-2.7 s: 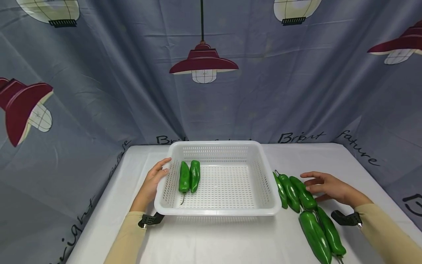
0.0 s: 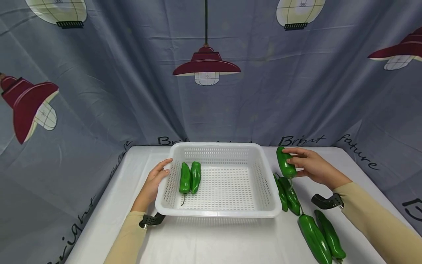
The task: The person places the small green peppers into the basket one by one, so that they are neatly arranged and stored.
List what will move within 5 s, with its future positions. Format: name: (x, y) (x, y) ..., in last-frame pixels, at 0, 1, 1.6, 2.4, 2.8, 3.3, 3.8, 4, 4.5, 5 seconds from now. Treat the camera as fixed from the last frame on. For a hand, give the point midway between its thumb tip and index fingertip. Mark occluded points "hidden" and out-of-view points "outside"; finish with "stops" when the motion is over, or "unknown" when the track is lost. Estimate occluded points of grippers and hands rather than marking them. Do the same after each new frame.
green pepper: (286, 163) (239, 165) (217, 173) (208, 179) stops
right hand: (289, 156) (241, 159) (218, 167) (208, 174) (206, 175) (207, 175) (206, 174) (207, 173) (216, 164) (257, 148)

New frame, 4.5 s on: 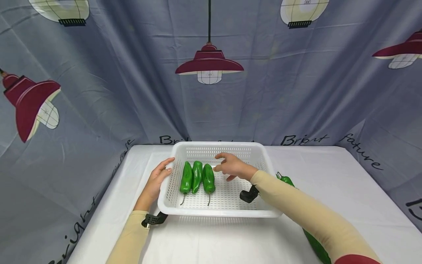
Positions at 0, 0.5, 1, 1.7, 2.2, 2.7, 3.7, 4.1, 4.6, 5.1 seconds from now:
green pepper: (288, 181) (288, 181) (288, 181) (288, 181) (297, 195) (296, 195) (294, 193) (295, 186) (287, 169) (251, 166)
right hand: (218, 163) (259, 147) (295, 161) (296, 179) (291, 185) (288, 186) (290, 182) (291, 174) (282, 155) (250, 154)

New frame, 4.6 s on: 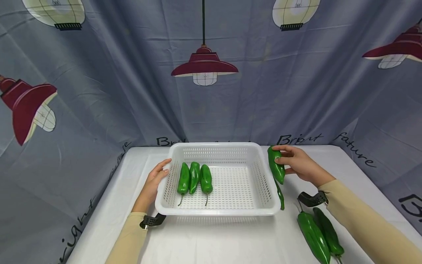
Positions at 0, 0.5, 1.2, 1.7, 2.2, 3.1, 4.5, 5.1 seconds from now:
green pepper: (276, 165) (245, 164) (223, 177) (219, 183) (214, 185) stops
right hand: (277, 154) (246, 154) (222, 169) (217, 176) (215, 177) (214, 177) (214, 175) (242, 155)

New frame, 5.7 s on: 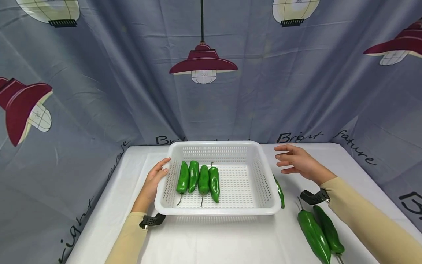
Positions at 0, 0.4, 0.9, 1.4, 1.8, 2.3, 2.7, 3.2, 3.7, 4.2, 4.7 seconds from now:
green pepper: (280, 193) (280, 193) (280, 193) (280, 194) (280, 193) (281, 193) (282, 191) (280, 185) (281, 178) (283, 165) (262, 163)
right hand: (279, 153) (282, 168) (273, 179) (271, 179) (270, 181) (269, 180) (270, 177) (275, 175) (281, 167) (278, 152) (256, 151)

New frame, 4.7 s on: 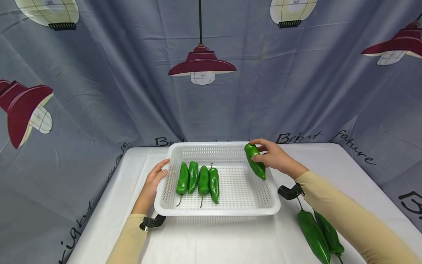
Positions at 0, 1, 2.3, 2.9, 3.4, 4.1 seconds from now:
green pepper: (255, 161) (226, 173) (224, 178) stops
right hand: (255, 151) (226, 164) stops

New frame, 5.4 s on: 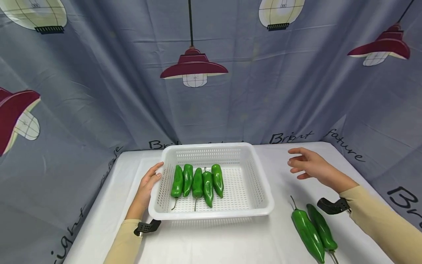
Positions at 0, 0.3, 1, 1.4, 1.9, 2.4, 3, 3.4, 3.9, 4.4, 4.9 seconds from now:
green pepper: (322, 228) (322, 228) (322, 228) (322, 228) (322, 228) (319, 230) (318, 230) (318, 227) (310, 207) (296, 185) (273, 171)
right hand: (292, 157) (309, 167) (323, 192) (324, 203) (319, 213) (312, 215) (312, 214) (313, 211) (310, 190) (297, 171) (274, 156)

